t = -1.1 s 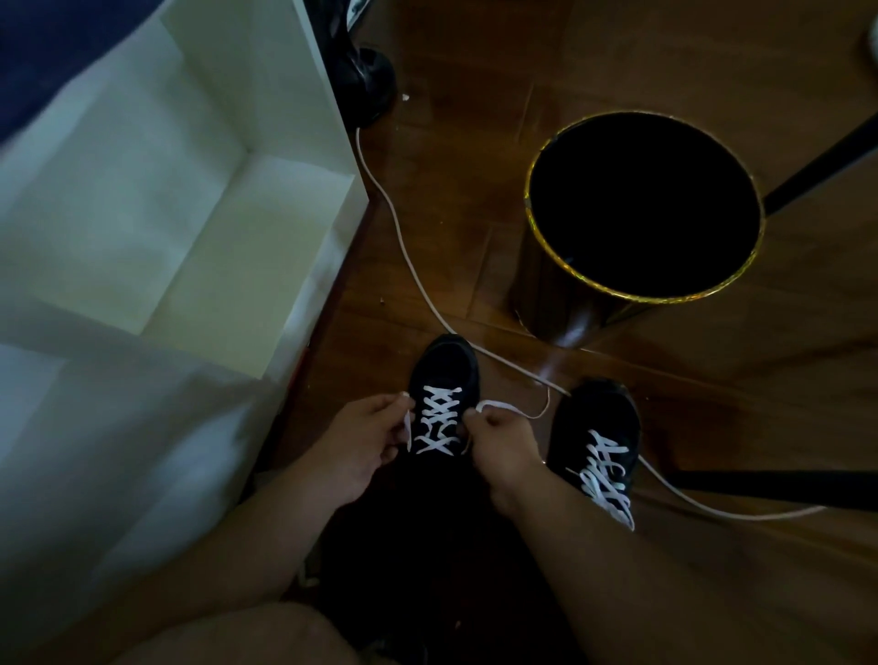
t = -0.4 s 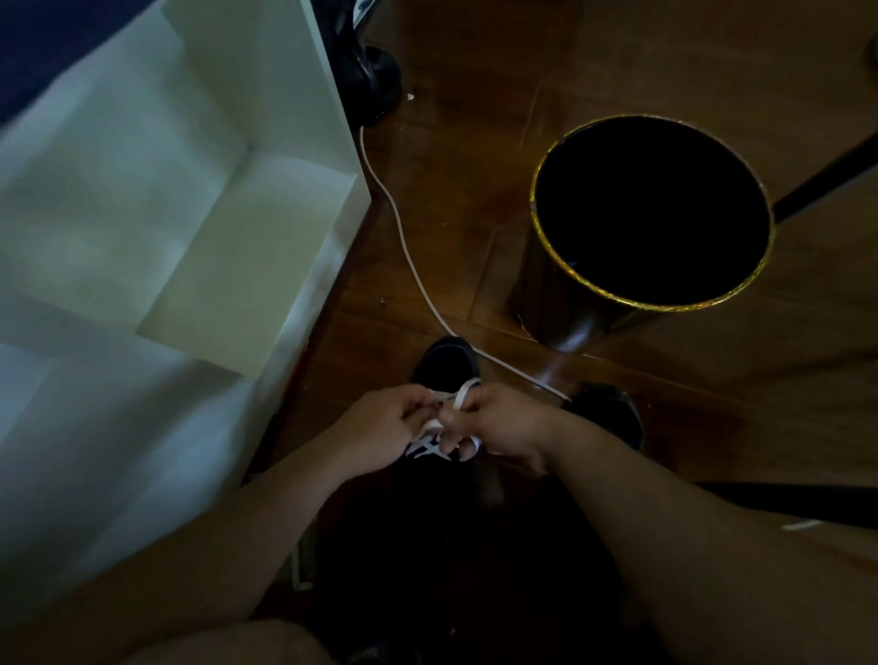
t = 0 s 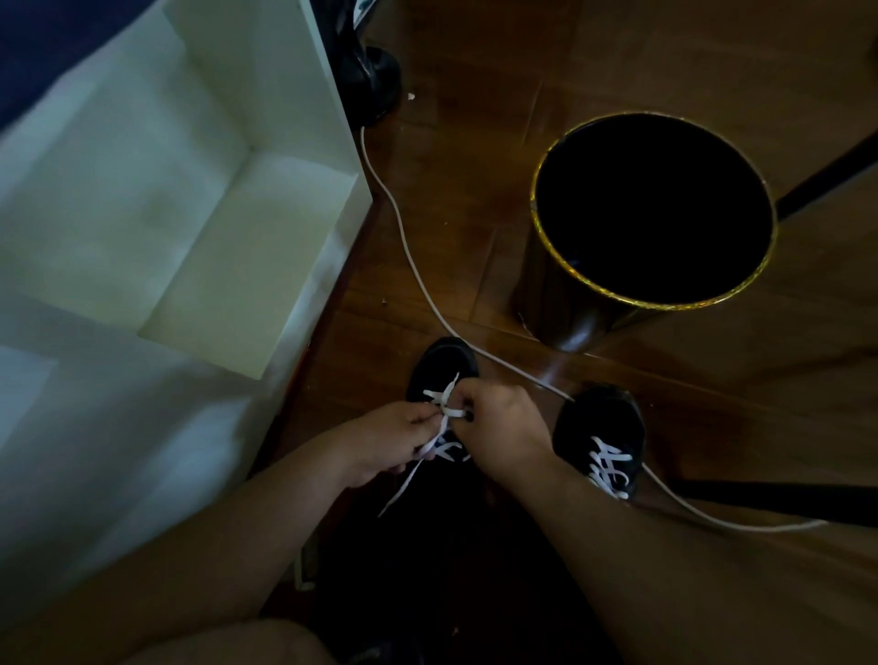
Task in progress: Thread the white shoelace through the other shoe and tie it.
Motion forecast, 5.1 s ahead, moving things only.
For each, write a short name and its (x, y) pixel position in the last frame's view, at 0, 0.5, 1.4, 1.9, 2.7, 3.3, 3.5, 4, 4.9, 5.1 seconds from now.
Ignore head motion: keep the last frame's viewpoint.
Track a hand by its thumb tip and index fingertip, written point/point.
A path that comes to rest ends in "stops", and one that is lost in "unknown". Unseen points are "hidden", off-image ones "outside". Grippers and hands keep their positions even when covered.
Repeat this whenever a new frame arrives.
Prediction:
left hand: (440, 414)/(450, 434) (325, 369)/(334, 376) (461, 417)/(464, 428) (461, 420)/(458, 421) (437, 398)/(424, 420) (435, 437)/(440, 447) (432, 432)/(433, 441) (428, 427)/(427, 436) (398, 428)/(389, 441) (403, 431)/(395, 442)
right hand: (457, 417)/(452, 414) (501, 373)/(480, 413) (464, 421)/(452, 419) (437, 434)/(427, 444) (434, 433)/(437, 437) (437, 423)/(438, 431) (436, 427)/(423, 419) (439, 433)/(425, 417) (459, 459)/(482, 477) (475, 444)/(494, 460)

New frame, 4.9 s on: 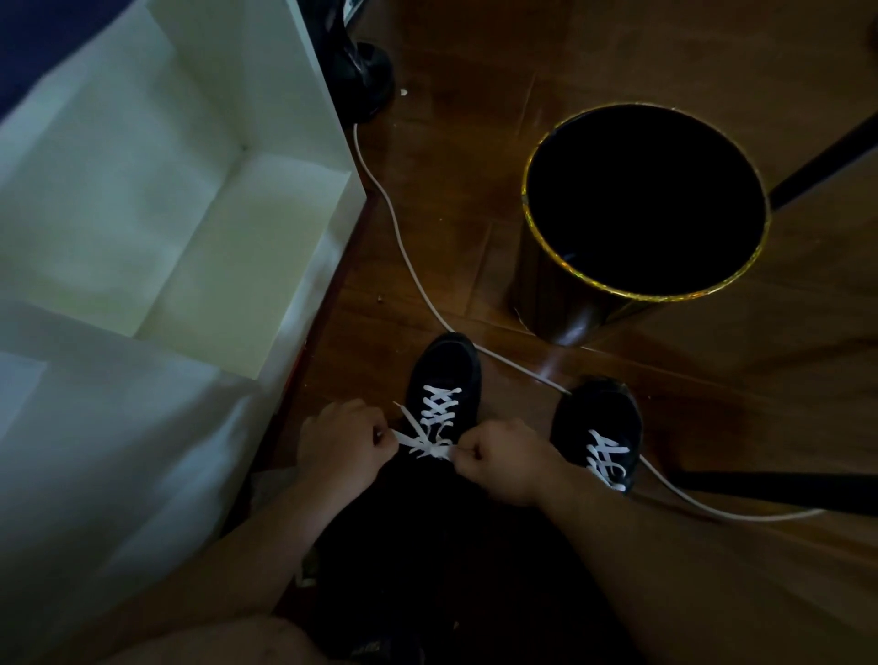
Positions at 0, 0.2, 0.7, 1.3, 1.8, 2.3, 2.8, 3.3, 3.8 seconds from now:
black sneaker: (439, 417) (439, 417) (439, 417) (518, 446) (463, 437) (444, 444) (399, 381) (237, 240) (201, 242)
black sneaker: (598, 439) (598, 439) (598, 439) (627, 499) (598, 479) (541, 470) (488, 388) (291, 212) (245, 217)
white shoelace: (432, 433) (437, 434) (446, 436) (459, 438) stops
left hand: (394, 425)/(385, 438) (400, 427)/(391, 438) (410, 437)/(406, 443) (511, 500)/(457, 410) (456, 487)/(440, 451) (467, 556)/(425, 452) (416, 501)/(379, 402) (215, 309)/(232, 296) (224, 251)/(184, 246)
right hand: (455, 454)/(478, 472) (471, 439)/(490, 455) (489, 450)/(476, 419) (603, 545)/(609, 515) (584, 534)/(586, 493) (485, 559)/(535, 471) (445, 491)/(486, 415) (274, 289)/(335, 254) (215, 316)/(299, 267)

